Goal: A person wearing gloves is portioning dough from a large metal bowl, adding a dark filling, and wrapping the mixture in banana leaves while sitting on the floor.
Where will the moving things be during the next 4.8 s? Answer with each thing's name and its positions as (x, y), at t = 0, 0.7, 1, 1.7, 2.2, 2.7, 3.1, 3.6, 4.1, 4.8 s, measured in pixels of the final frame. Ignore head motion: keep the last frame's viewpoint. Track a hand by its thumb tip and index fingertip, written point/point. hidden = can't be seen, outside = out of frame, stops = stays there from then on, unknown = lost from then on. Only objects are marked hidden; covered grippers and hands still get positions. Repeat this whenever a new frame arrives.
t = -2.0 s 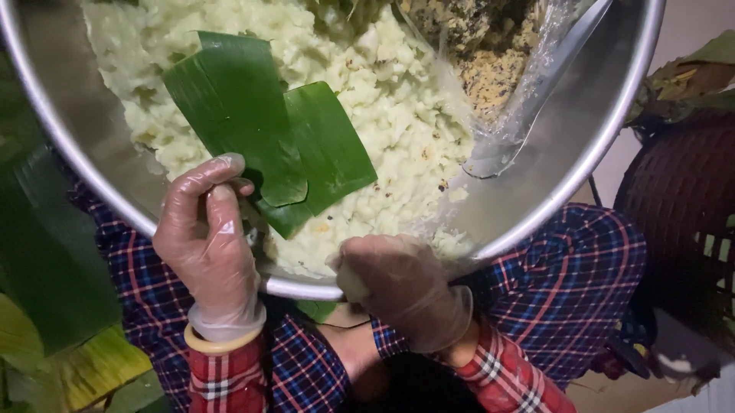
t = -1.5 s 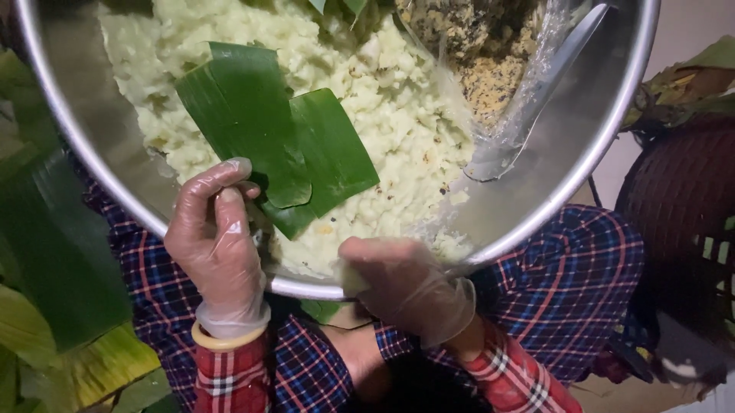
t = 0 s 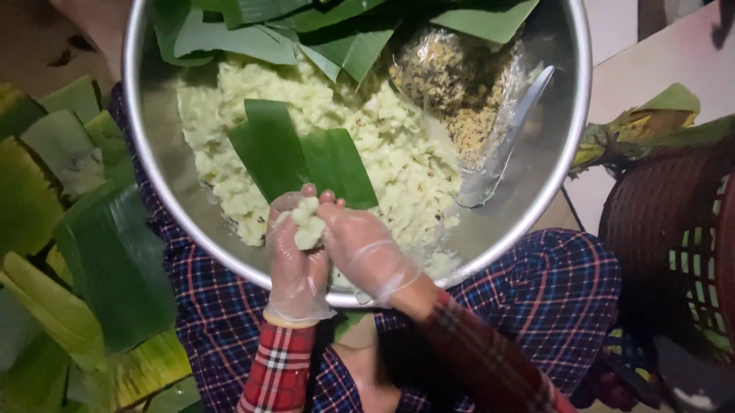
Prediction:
pale green dough portion: (307, 224) (242, 213) (264, 213) (280, 216) (289, 208) (306, 205) (317, 210) (319, 210) (316, 206) (304, 209)
pinch of brown filling: hidden hidden hidden hidden (471, 119) (309, 203) (314, 213) (316, 216) (313, 212) (305, 216)
left hand: (304, 206)/(296, 202) (256, 208)/(238, 188) (275, 205)/(258, 184) (278, 203)/(274, 185) (295, 207)/(282, 167) (259, 190)/(299, 160) (284, 191)/(306, 165) (294, 195)/(310, 170) (292, 189)/(308, 164) (292, 200)/(296, 163)
right hand: (327, 232)/(319, 222) (402, 264)/(381, 233) (398, 257)/(382, 247) (469, 129)/(474, 132) (479, 151)/(463, 135) (334, 204)/(307, 182) (429, 148)/(432, 119) (476, 146)/(470, 133) (366, 179)/(359, 179) (296, 222)/(301, 211)

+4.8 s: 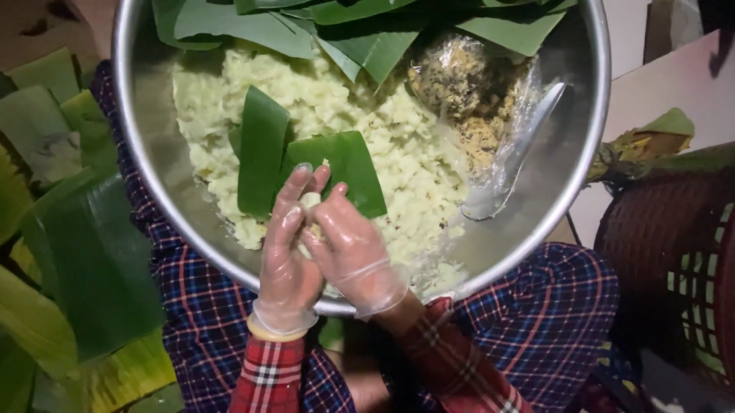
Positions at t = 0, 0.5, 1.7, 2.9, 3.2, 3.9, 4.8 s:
left hand: (299, 209)/(304, 170) (296, 211)/(279, 172) (293, 204)/(299, 170) (309, 219)/(292, 171) (311, 218)/(295, 172) stops
right hand: (299, 231)/(305, 219) (309, 231)/(303, 206) (322, 259)/(316, 226) (360, 299)/(366, 256) (364, 322)/(381, 256) (368, 302)/(376, 268) (354, 283)/(384, 281)

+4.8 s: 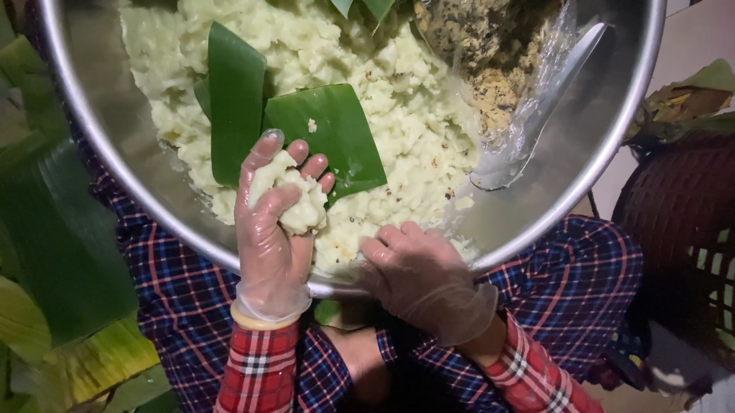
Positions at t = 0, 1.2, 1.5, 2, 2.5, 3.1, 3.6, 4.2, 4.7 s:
right hand: (346, 261)/(380, 258) (362, 261)/(379, 263) (356, 260)/(376, 261) (359, 262)/(373, 256) (360, 265)/(369, 255) (361, 263)/(368, 252) (359, 270)/(367, 257) (361, 264)/(370, 259) (362, 274)/(367, 263)

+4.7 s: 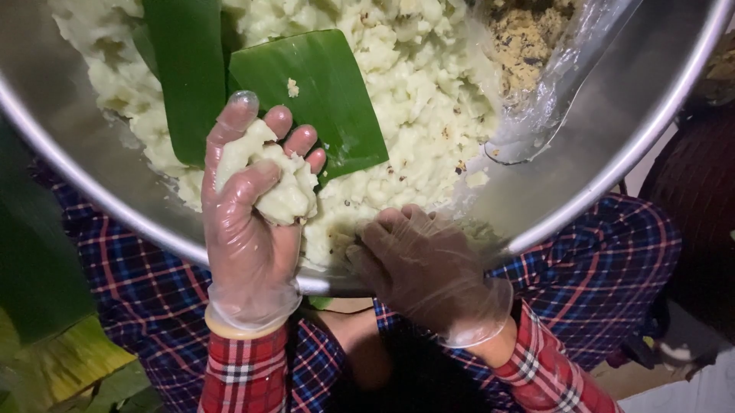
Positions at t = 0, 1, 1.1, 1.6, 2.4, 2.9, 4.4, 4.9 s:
left hand: (273, 174)/(246, 102) (275, 182)/(244, 110) (276, 180)/(242, 109) (273, 181)/(240, 111) stops
right hand: (360, 258)/(365, 245) (358, 259)/(354, 237) (357, 257)/(352, 232) (353, 257)/(349, 226) (353, 258)/(350, 232) (355, 259)/(350, 228) (359, 253)/(367, 245) (362, 258)/(366, 249)

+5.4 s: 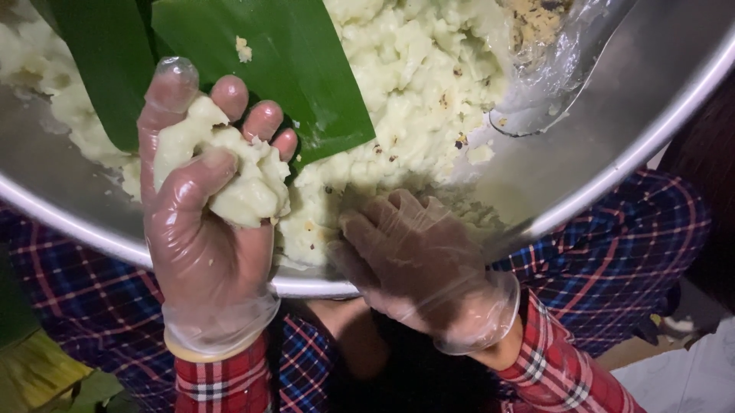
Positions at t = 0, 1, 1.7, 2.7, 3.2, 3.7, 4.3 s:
pale green dough portion: (226, 164) (227, 161) (237, 153) (260, 132) (287, 153) (263, 151) (363, 79)
left hand: (230, 166)/(178, 74) (231, 165)/(182, 74) (191, 133)/(182, 52) (226, 116)/(261, 51) (151, 100)/(213, 41) (236, 111)/(238, 53) (175, 158)/(201, 99)
right hand: (339, 244)/(347, 227) (344, 242)/(352, 236) (341, 230)/(348, 204) (269, 118)/(244, 80) (300, 149)/(264, 122) (273, 161)/(252, 131) (344, 95)/(329, 16)

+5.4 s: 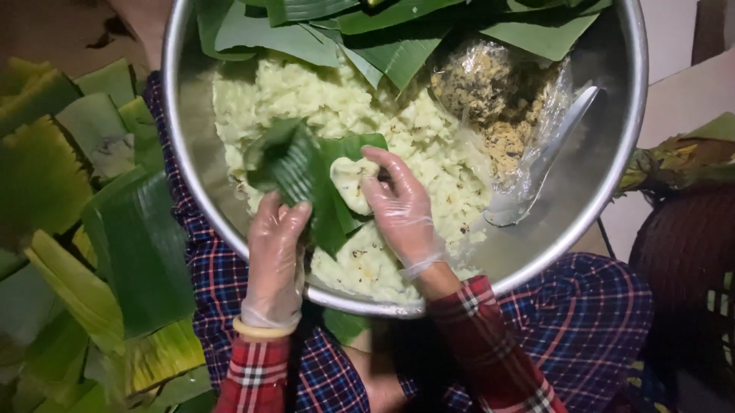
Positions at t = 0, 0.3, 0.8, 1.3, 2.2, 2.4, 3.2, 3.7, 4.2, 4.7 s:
pale green dough portion: (354, 184) (347, 183) (371, 197) (373, 199) (326, 205) (332, 213) (347, 239) (359, 235) hidden hidden
long banana leaf piece: (295, 170) (307, 188) (321, 224) (318, 189) (302, 188) (308, 182) (309, 208) (327, 225) (333, 222) (341, 219)
square banana leaf piece: (343, 193) (343, 193) (346, 167) (348, 181) (344, 191) (337, 199) (360, 233) (372, 219) hidden hidden
curved banana leaf piece: (266, 158) (239, 153) stops
left hand: (316, 203)/(286, 180) (315, 195)/(321, 158) (303, 189)/(315, 173) (308, 192)/(316, 172) (289, 174)/(316, 183) (349, 240)/(299, 186) (318, 202)/(335, 189) (342, 235)/(347, 208) (330, 216)/(341, 196) (339, 214)/(360, 193)
right hand: (367, 184)/(365, 152) (359, 179)/(355, 153) (378, 186)/(373, 161) (385, 186)/(374, 162) (333, 245)/(311, 213) (393, 245)/(364, 193) (347, 253)/(350, 217) (382, 237)/(379, 236) (331, 274)/(358, 213) (370, 230)/(366, 277)

